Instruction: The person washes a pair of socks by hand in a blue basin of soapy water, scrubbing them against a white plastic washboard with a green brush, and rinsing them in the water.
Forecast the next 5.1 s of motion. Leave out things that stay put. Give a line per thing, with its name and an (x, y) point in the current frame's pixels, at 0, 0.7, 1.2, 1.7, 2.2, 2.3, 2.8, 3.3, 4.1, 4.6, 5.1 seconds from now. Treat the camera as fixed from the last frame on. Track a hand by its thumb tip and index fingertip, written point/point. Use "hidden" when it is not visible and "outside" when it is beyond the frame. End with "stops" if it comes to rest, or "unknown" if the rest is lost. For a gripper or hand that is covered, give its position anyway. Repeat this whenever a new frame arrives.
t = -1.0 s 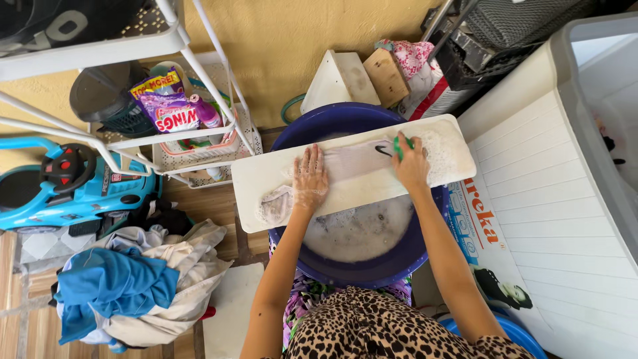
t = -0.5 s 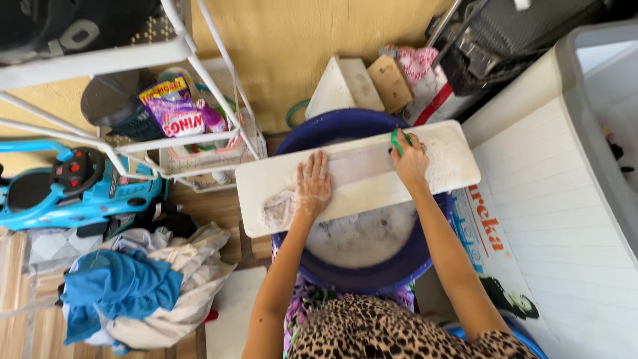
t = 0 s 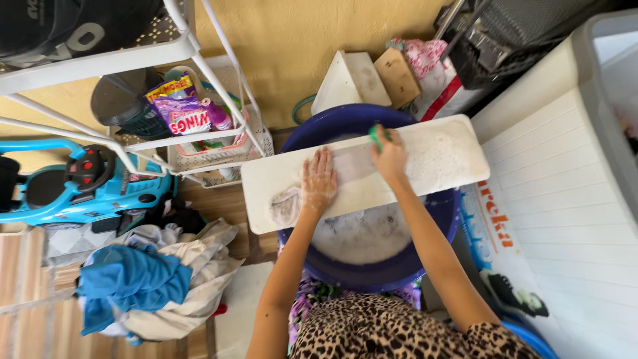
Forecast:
green scrubbing brush: (378, 138) (429, 148) (354, 180) (348, 198) (373, 193) (361, 198) (350, 203) (293, 189) (370, 167) (431, 170) (431, 170)
white sock with black logo: (346, 165) (347, 148) (352, 186) (353, 179) (354, 181) (353, 176) (351, 180) (349, 187) (338, 184) (346, 179) (349, 172)
left hand: (334, 175)/(328, 153) (283, 182)/(281, 178) (338, 195)/(334, 174) (347, 203)/(317, 159) (339, 190)/(320, 162) (339, 191)/(319, 164) (333, 187)/(316, 162) (287, 175)/(281, 173) (270, 180)/(263, 175) (303, 157)/(302, 156) (336, 143)/(344, 156)
right hand: (373, 147)/(377, 126) (416, 153)/(431, 133) (354, 187)/(363, 168) (362, 193)/(361, 175) (372, 205)/(366, 182) (365, 205)/(360, 183) (358, 203)/(352, 186) (309, 190)/(307, 169) (368, 175)/(371, 153) (346, 188)/(359, 148) (346, 159)/(348, 173)

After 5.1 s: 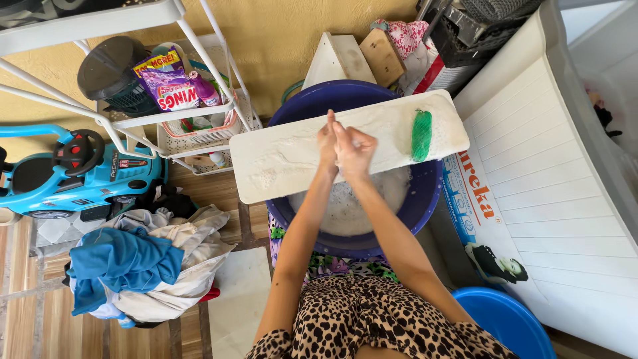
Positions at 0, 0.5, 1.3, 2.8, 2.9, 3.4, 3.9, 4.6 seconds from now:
white sock with black logo: (344, 145) (364, 153) (348, 211) (351, 204) (359, 203) (354, 197) (369, 190) (364, 147)
left hand: (331, 118)/(339, 131) (354, 138)/(361, 146) (338, 212)/(336, 198) (344, 213)/(346, 202) (338, 210)/(338, 199) (342, 207)/(343, 198) (370, 185)/(378, 175) (357, 139)/(358, 130)
right hand: (341, 129)/(342, 144) (370, 116)/(367, 133) (351, 207)/(357, 204) (358, 201)/(358, 199) (364, 195)/(366, 193) (362, 187)/(362, 188) (374, 175)/(360, 178) (364, 141)/(362, 144)

